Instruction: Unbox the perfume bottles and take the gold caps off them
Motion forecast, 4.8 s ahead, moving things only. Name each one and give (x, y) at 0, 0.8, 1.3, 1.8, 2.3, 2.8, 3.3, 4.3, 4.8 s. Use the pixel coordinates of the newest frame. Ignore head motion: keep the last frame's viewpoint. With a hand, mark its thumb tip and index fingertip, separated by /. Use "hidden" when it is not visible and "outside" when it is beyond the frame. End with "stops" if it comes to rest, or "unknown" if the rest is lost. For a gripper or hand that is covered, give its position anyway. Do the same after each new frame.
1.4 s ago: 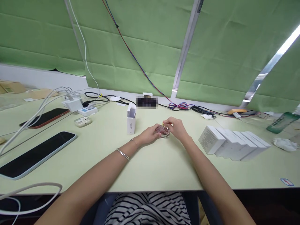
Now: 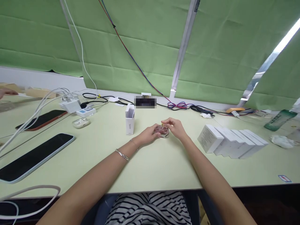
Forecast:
pink round perfume bottle: (162, 131) (162, 131) (161, 129) (163, 126) (173, 115) (164, 120) (160, 123) hidden hidden
gold perfume cap: (163, 124) (171, 117) (164, 122) (166, 120) (184, 115) (177, 115) (168, 119) hidden hidden
white perfume box: (130, 121) (130, 121) (130, 121) (130, 111) (152, 124) (161, 130) stops
left hand: (162, 133)/(162, 129) (162, 133)/(160, 129) (158, 128)/(159, 120) (134, 114)/(128, 106) (151, 123)/(150, 121) (160, 132)/(158, 130) (162, 132)/(156, 123) (160, 131)/(154, 122) (159, 131)/(154, 122)
right hand: (165, 124)/(163, 124) (169, 120)/(170, 115) (161, 131)/(162, 117) (165, 128)/(165, 117) (175, 118)/(185, 111) (169, 123)/(181, 113) (165, 126)/(168, 113) (161, 130)/(159, 120) (165, 126)/(159, 122)

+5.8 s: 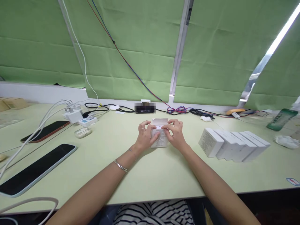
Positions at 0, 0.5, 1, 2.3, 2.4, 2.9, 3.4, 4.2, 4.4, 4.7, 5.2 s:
right hand: (166, 129)/(162, 129) (166, 130)/(162, 129) (168, 127)/(172, 115) (168, 128)/(164, 129) (168, 127)/(164, 129) (168, 128)/(165, 129) (168, 128)/(165, 130) (168, 128)/(165, 130) (170, 128)/(166, 130) (171, 128)/(167, 129) (171, 129)/(167, 132)

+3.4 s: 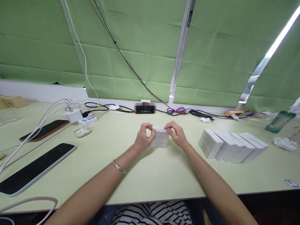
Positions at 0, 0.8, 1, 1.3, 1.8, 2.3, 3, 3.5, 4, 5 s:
left hand: (153, 130)/(151, 126) (154, 130)/(151, 126) (154, 130)/(151, 126) (153, 130)/(151, 126) (153, 131)/(152, 126) (153, 131)/(152, 126) (154, 130)/(151, 126) (153, 131)/(153, 128) (153, 130)/(154, 129) (160, 136)/(157, 128)
right hand: (168, 128)/(165, 130) (168, 129)/(165, 130) (170, 129)/(165, 131) (171, 129)/(167, 130) (171, 130)/(167, 133) (170, 131)/(168, 133) (166, 129)/(165, 131) (165, 130)/(165, 132) (167, 128)/(165, 130) (188, 119)/(185, 115)

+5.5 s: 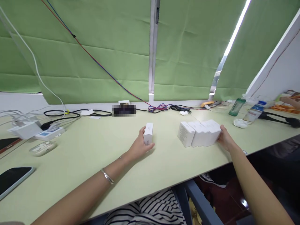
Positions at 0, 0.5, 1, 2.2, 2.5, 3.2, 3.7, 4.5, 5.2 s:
white perfume box: (149, 134) (147, 132) (92, 131) (80, 123) stops
row of white perfume boxes: (198, 134) (169, 135) (118, 131) (99, 121) stops
white perfume box with green picture: (216, 131) (188, 133) (138, 128) (131, 130) (132, 143) (137, 141) (138, 140) (153, 128) (124, 129)
left hand: (154, 143)/(146, 127) (152, 141)/(147, 127) (111, 139)/(88, 127) (114, 125)/(114, 119) (125, 131)/(130, 133) (127, 139)/(128, 134) (131, 146)/(132, 139) (135, 144)/(135, 134) (122, 131)/(120, 126)
right hand: (221, 126)/(211, 127) (185, 137)/(184, 128) (128, 136)/(141, 123) (126, 137)/(130, 122) (133, 155)/(131, 133) (140, 151)/(137, 135) (143, 150)/(139, 135) (156, 137)/(154, 120) (134, 134)/(135, 129)

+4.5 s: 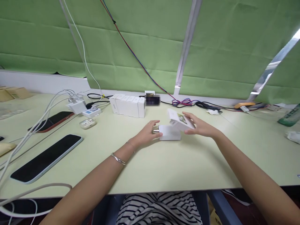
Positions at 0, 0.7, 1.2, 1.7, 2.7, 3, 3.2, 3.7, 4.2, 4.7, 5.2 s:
white perfume box with green picture: (181, 121) (148, 117) (148, 117) (145, 124) (143, 132) (143, 132) (143, 129) (144, 118) (136, 110) (133, 107) (142, 110)
white cardboard insert: (170, 133) (168, 135) (168, 135) (169, 133) (165, 125) (164, 124) (164, 124) (164, 124) (159, 128) (161, 133) (158, 138)
clear round perfume bottle: (157, 131) (156, 132) (156, 132) (156, 132) (156, 132) (164, 133) (172, 124) (185, 117) (183, 119) stops
small metallic perfume cap: (155, 131) (155, 132) (155, 132) (155, 132) (155, 132) (157, 133) (166, 118) (187, 111) stops
left hand: (161, 133)/(161, 123) (152, 118)/(148, 113) (151, 117)/(147, 113) (143, 116)/(139, 113) (143, 121)/(141, 118) (143, 124)/(140, 119) (142, 121)/(141, 116) (146, 118)/(146, 118) (137, 113)/(136, 113) (132, 111)/(131, 112) (142, 115)/(141, 116)
right hand: (185, 130)/(183, 112) (163, 123)/(163, 118) (164, 119)/(169, 120) (173, 141)/(171, 125) (171, 120)/(170, 116) (164, 142)/(160, 128) (170, 128)/(171, 120) (181, 119)/(186, 115) (163, 135)/(163, 136) (168, 125)/(165, 125) (177, 141)/(175, 140)

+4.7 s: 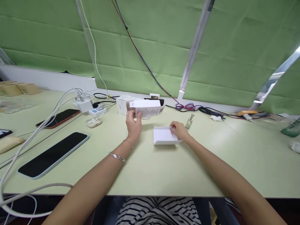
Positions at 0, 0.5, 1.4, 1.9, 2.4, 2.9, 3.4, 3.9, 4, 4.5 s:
white perfume box with green picture: (147, 109) (158, 112) (173, 145) (191, 150) (227, 147) stops
white cardboard insert: (165, 136) (164, 140) (186, 144) (174, 145) (205, 140) stops
clear round perfume bottle: (189, 123) (189, 123) (189, 123) (189, 123) (189, 123) (165, 132) stops
small metallic perfume cap: (192, 116) (192, 116) (192, 116) (192, 116) (192, 116) (170, 124) (178, 108) (177, 120) (177, 122) (177, 132)
left hand: (140, 112)/(138, 114) (149, 117)/(148, 118) (155, 129)/(157, 129) (154, 131)/(155, 129) (154, 131)/(155, 129) (166, 137)/(164, 129) (167, 137)/(165, 131) (168, 136)/(166, 133) (168, 136)/(167, 132) (166, 138)/(164, 131)
right hand: (173, 128)/(170, 128) (183, 145)/(180, 143) (164, 157)/(163, 139) (185, 158)/(182, 144) (201, 121)/(200, 113) (166, 126)/(170, 126) (174, 115)/(174, 113) (164, 128)/(166, 126) (161, 127)/(165, 129) (187, 125)/(187, 124)

